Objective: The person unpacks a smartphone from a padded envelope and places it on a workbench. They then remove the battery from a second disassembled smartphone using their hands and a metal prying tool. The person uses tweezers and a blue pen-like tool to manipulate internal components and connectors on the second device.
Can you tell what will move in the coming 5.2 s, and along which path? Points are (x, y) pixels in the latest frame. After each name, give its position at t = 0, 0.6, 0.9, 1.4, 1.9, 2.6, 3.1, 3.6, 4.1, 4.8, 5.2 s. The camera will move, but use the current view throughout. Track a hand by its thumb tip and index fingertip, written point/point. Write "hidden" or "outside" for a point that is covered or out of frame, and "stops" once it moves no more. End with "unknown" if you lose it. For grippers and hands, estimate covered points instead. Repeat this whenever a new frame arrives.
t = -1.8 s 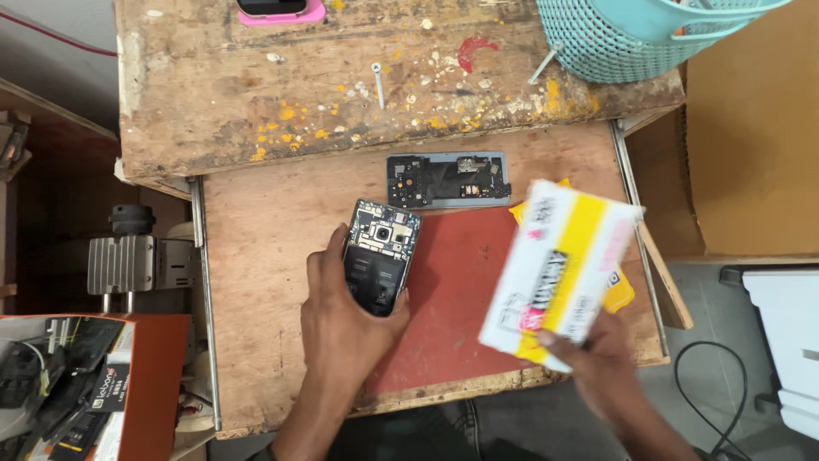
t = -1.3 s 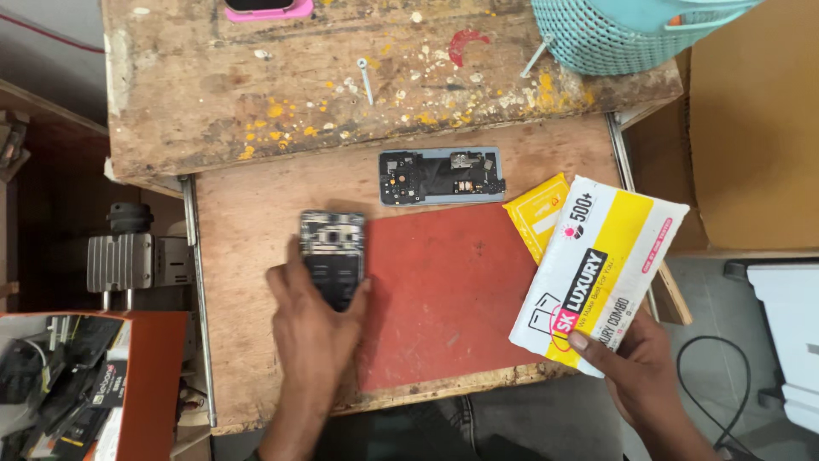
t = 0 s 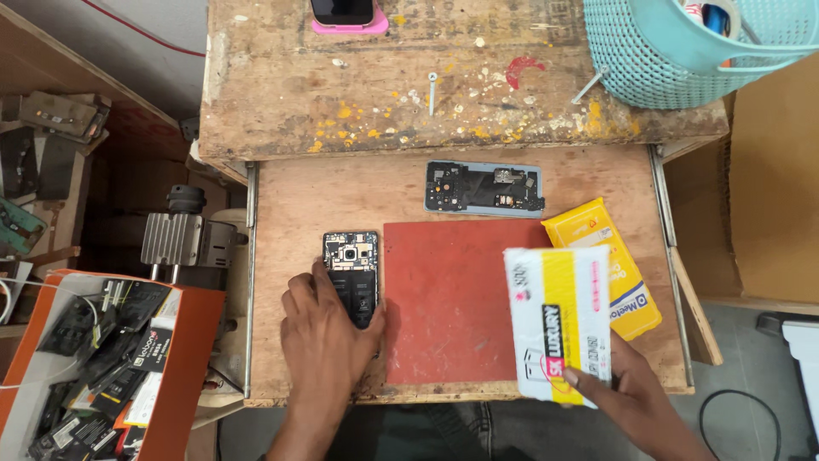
opened smartphone with exposed circuit board: (351, 289) (352, 293) (352, 293) (352, 293) (352, 293) (352, 293) (352, 293) (352, 293) (352, 286) (388, 297) (470, 302)
white and yellow padded envelope: (559, 325) (514, 383) (491, 373) (491, 350) (475, 334) (488, 319) (298, 125) (287, 98) stops
phone screen frame with orange flex cable: hidden hidden hidden (577, 340) (666, 307) (488, 326) (288, 127) (276, 98) stops
black phone battery: (354, 297) (351, 304) (351, 304) (351, 304) (351, 304) (351, 304) (351, 304) (351, 304) (355, 296) (385, 305) (476, 314)
left hand: (383, 307)/(313, 262) (515, 422)/(532, 321) (489, 418)/(509, 317) (481, 388)/(487, 289) (469, 350)/(467, 286) (484, 319)/(491, 302) (276, 116)/(272, 90) (261, 85)/(209, 55) (382, 286)/(302, 237) (402, 315)/(360, 262) (483, 306)/(476, 287)
right hand: (572, 377)/(567, 341) (591, 381)/(588, 338) (576, 389)/(570, 353) (619, 335)/(621, 315) (771, 271)/(766, 258) (507, 267)/(508, 237) (531, 295)/(525, 271) (533, 295)/(529, 276) (529, 295)/(526, 278) (525, 300)/(521, 280) (497, 322)/(499, 284)

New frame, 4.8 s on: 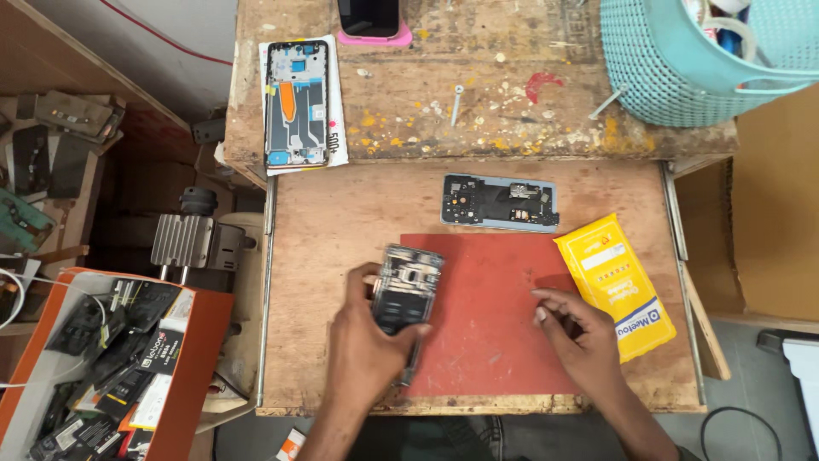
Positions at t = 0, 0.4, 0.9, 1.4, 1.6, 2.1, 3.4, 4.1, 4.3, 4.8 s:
opened smartphone with exposed circuit board: (404, 307) (485, 315) (489, 319) (486, 318) (468, 305) (474, 307) (474, 329) stops
black phone battery: (401, 315) (491, 326) (493, 331) (490, 328) (479, 315) (481, 316) (565, 325) (590, 300) (589, 271) (523, 124)
left hand: (423, 327)/(382, 272) (503, 320)/(496, 300) (500, 325)/(491, 297) (494, 320)/(489, 292) (438, 294)/(470, 267) (428, 294)/(477, 272) (426, 295)/(499, 291) (425, 300)/(496, 291) (425, 301)/(495, 291) (426, 298)/(490, 287)
right hand: (541, 315)/(537, 294) (515, 336)/(517, 298) (510, 302)/(513, 288) (517, 307)/(523, 289) (498, 339)/(505, 316) (477, 342)/(488, 339) (567, 324)/(563, 293) (593, 306)/(602, 271) (591, 276)/(604, 247) (551, 135)/(525, 122)

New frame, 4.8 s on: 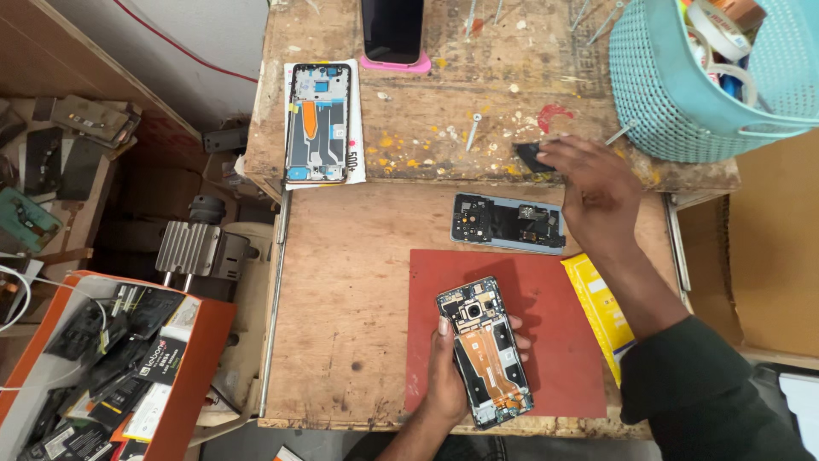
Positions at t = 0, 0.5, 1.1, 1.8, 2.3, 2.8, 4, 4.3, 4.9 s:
opened smartphone with exposed circuit board: (484, 352) (488, 354) (502, 360) (499, 359) stops
black phone battery: (537, 156) (556, 161) stops
left hand: (438, 321)/(501, 312) (442, 324)/(504, 316) (491, 351)/(476, 289) (485, 372)/(456, 304) stops
right hand: (565, 169)/(542, 155) (580, 268)/(574, 234) (528, 374)/(525, 343) (501, 341)/(505, 330) (503, 340)/(504, 330) (504, 341)/(505, 332) (500, 356)/(500, 341) (488, 342)/(492, 331) (489, 344)/(492, 332)

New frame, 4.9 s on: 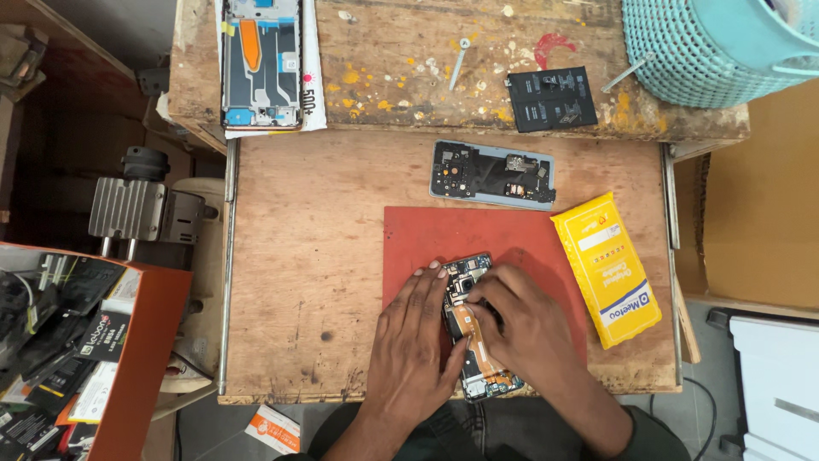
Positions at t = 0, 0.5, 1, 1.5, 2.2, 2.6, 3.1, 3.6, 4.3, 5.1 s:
opened smartphone with exposed circuit board: (479, 328) (480, 329) (479, 329) (476, 326) (473, 326) (473, 328) (475, 328) (480, 328) (506, 303) (498, 301)
right hand: (473, 310)/(476, 297) (482, 325)/(477, 313) (470, 320)/(467, 309) (474, 323)/(466, 301) (476, 338)/(466, 310) (480, 346)/(466, 312) (480, 348)/(466, 312) (510, 341)/(515, 296) (559, 350)/(525, 283) (786, 19)/(792, 12)

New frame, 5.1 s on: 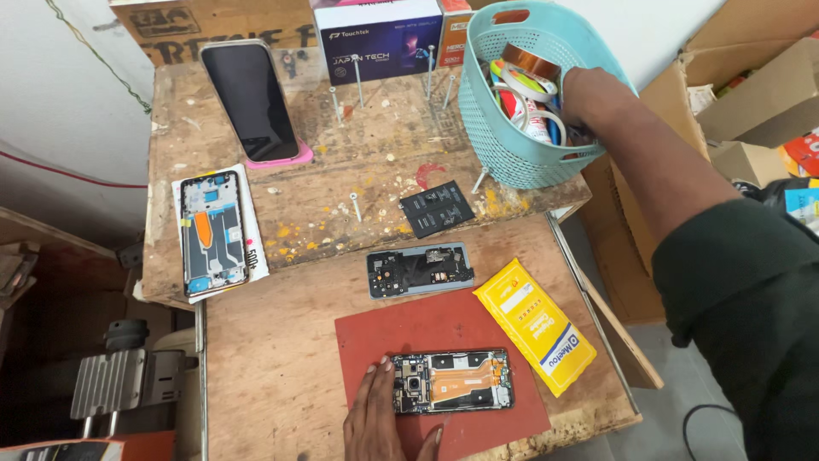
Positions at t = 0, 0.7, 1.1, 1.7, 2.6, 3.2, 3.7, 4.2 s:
opened smartphone with exposed circuit board: (450, 382) (449, 381) (439, 384) stops
metal tweezers: hidden (609, 58) (526, 356) outside (431, 356) (413, 348) stops
left hand: (435, 430)/(384, 363) (429, 427)/(381, 362) (423, 438)/(417, 395) outside (402, 424)/(358, 357) stops
right hand: (578, 122)/(580, 116) (613, 61)/(614, 63) (534, 368)/(520, 347) outside (448, 362)/(436, 346) (430, 354)/(412, 341) (444, 353)/(416, 338) (448, 354)/(414, 335)

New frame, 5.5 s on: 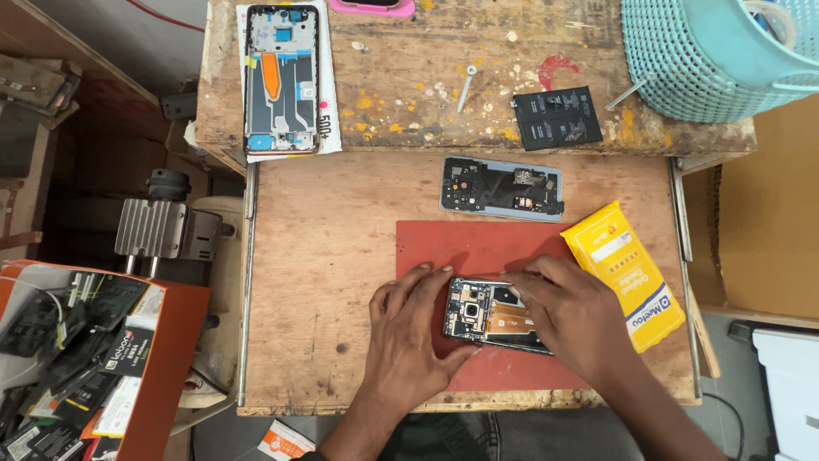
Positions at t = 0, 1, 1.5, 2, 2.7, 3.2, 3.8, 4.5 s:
metal tweezers: (494, 283) (459, 309) (468, 298) (465, 297) (477, 287) (460, 296) (467, 305) (555, 268)
left hand: (471, 355)/(446, 272) (475, 368)/(435, 266) (474, 365)/(431, 264) (474, 362)/(431, 261) (472, 361)/(428, 258) (472, 361)/(427, 258) (471, 360)/(430, 261) (475, 360)/(438, 266)
right hand: (524, 300)/(508, 277) (478, 315)/(472, 298) (475, 302)/(474, 281) (468, 304)/(467, 280) (475, 297)/(471, 278) (466, 307)/(466, 288) (470, 313)/(475, 292) (538, 267)/(532, 263)

